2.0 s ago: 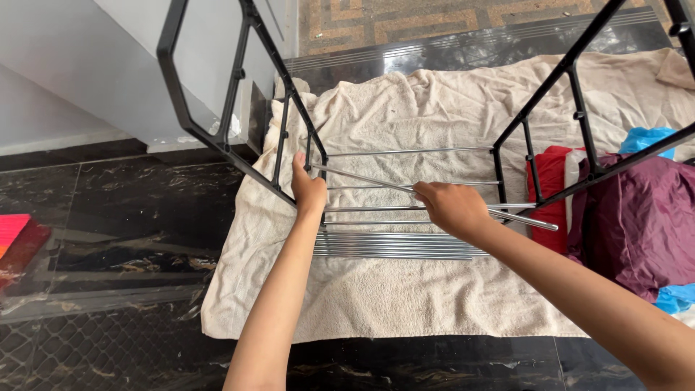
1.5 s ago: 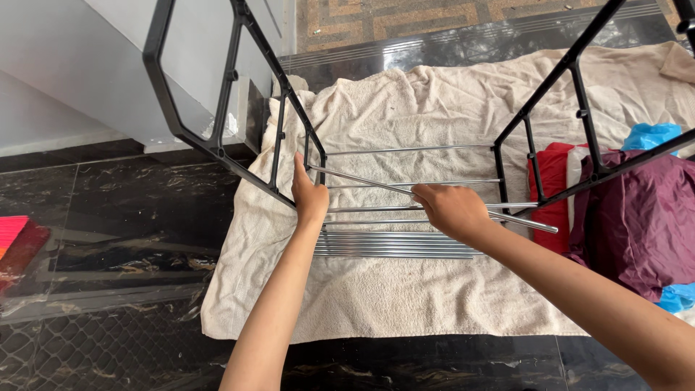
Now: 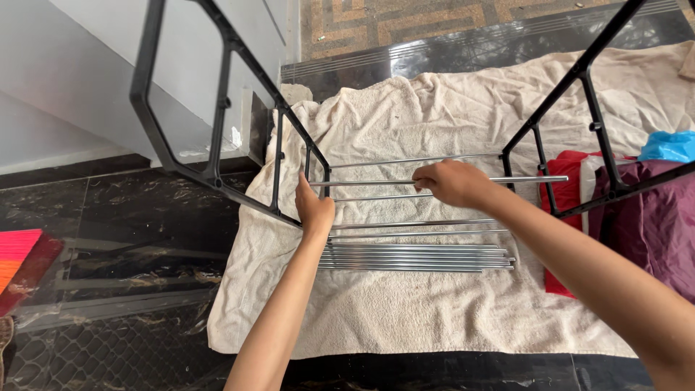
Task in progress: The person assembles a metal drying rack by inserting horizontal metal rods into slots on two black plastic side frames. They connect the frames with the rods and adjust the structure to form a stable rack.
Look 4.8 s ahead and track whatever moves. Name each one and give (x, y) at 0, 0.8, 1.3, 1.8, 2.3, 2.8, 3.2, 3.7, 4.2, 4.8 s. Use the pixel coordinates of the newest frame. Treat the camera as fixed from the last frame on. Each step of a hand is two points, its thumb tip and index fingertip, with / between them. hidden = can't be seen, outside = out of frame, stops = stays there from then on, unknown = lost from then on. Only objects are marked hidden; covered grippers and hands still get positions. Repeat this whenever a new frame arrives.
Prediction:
black plastic side frame: (239, 128) (228, 134) (228, 134) (228, 134) (228, 134) (153, 149) (157, 165) stops
black plastic side frame: (604, 117) (604, 117) (604, 117) (604, 117) (604, 117) (565, 104) (520, 103) (523, 102) stops
chrome metal rod: (438, 181) (421, 170) (420, 175) (413, 175) (409, 172) (374, 174) (365, 185) stops
left hand: (323, 202)/(299, 173) (371, 194)/(357, 162) (383, 184)/(382, 178) (380, 182)/(379, 177) (379, 179)/(379, 175) (344, 182)/(346, 178) (334, 195)/(335, 190) stops
right hand: (419, 182)/(415, 182) (408, 173)/(409, 172) (460, 182)/(449, 163) (577, 223)/(568, 221) (548, 175)/(553, 162) (497, 177)/(495, 155) (471, 171)/(469, 162) stops

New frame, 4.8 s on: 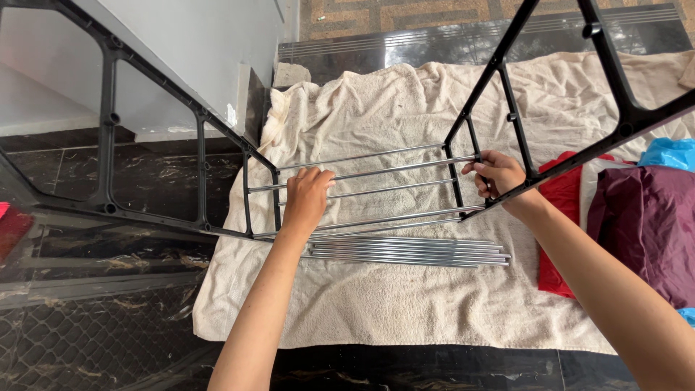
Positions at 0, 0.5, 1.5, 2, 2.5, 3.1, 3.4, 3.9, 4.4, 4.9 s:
black plastic side frame: (141, 139) (143, 139) (147, 123) (151, 125) (163, 153) stops
chrome metal rod: hidden hidden hidden hidden hidden (391, 261) (391, 261) (391, 261) (390, 263) (383, 250)
left hand: (330, 183)/(333, 179) (340, 186)/(335, 180) (401, 167)/(409, 165) (406, 168)/(409, 165) (398, 176)/(397, 163) (348, 266)/(357, 261) (333, 263)/(334, 257) (334, 264)/(332, 262) (325, 274)/(337, 265) (320, 242)/(322, 232)
right hand: (478, 164)/(472, 163) (486, 151)/(474, 163) (451, 167)/(480, 157) (457, 164)/(480, 164) (495, 247)/(507, 252) (428, 278)/(411, 264) (428, 275)/(410, 261) (428, 275)/(409, 259) (413, 269)/(411, 258) (400, 265)/(404, 268)

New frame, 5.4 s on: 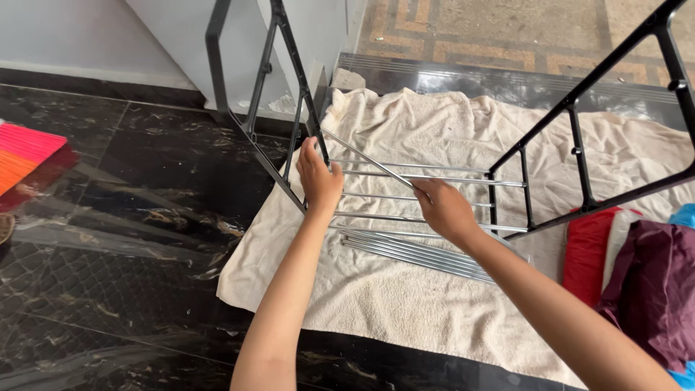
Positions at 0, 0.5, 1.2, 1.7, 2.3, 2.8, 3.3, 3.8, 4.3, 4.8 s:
black plastic side frame: (274, 104) (278, 113) (299, 124) (298, 119) (292, 116) stops
black plastic side frame: (599, 139) (617, 191) (626, 243) (624, 237) (624, 234) (627, 236) (625, 236) (628, 231) (607, 211) (595, 206)
chrome metal rod: (426, 195) (435, 189) (463, 199) (461, 199) (453, 202) (455, 200) (454, 201) (466, 185) (470, 182) (449, 193)
left hand: (333, 163)/(313, 137) (323, 164)/(321, 133) (334, 181)/(338, 154) (334, 179)/(336, 155) (347, 169)/(337, 143) (345, 178)/(337, 145) (343, 179)/(338, 146) (351, 168)/(337, 145) (348, 166)/(338, 141) (354, 165)/(341, 140)
right hand: (417, 191)/(411, 183) (430, 188)/(419, 176) (456, 198)/(440, 187) (455, 198)/(441, 189) (452, 201)/(434, 192) (456, 202)/(439, 190) (455, 204)/(437, 191) (463, 187)/(443, 177) (464, 183)/(443, 172) (446, 191)/(434, 182)

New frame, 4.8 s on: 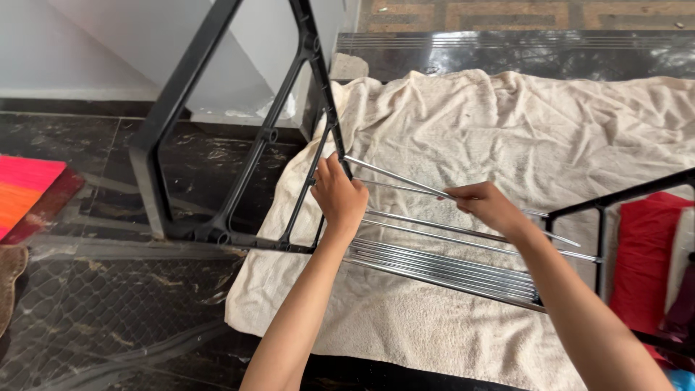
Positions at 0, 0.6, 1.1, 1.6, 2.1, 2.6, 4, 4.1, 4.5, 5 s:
black plastic side frame: (269, 150) (254, 141) (254, 141) (240, 183) (242, 192) (234, 197) (227, 200) (223, 200) (238, 203) (234, 201)
black plastic side frame: (652, 263) outside outside outside outside outside outside outside outside outside
chrome metal rod: (463, 201) (460, 186) (448, 178) (442, 187) (445, 181) (439, 171) (438, 167) (436, 167) stops
left hand: (353, 182)/(335, 156) (392, 191)/(392, 157) (526, 216)/(543, 193) (517, 199)/(552, 190) (525, 191)/(556, 177) (518, 174)/(546, 157) (526, 159)/(518, 163) (525, 158)/(518, 162) (515, 157)/(516, 162) (522, 159)/(518, 158)
right hand: (458, 199)/(445, 189) (488, 243)/(463, 209) (585, 278)/(567, 230) (577, 229)/(591, 209) (589, 188)/(587, 177) (591, 182)/(589, 172) (570, 186)/(583, 154) (570, 187)/(583, 153) (564, 191)/(577, 151) (553, 183)/(575, 151)

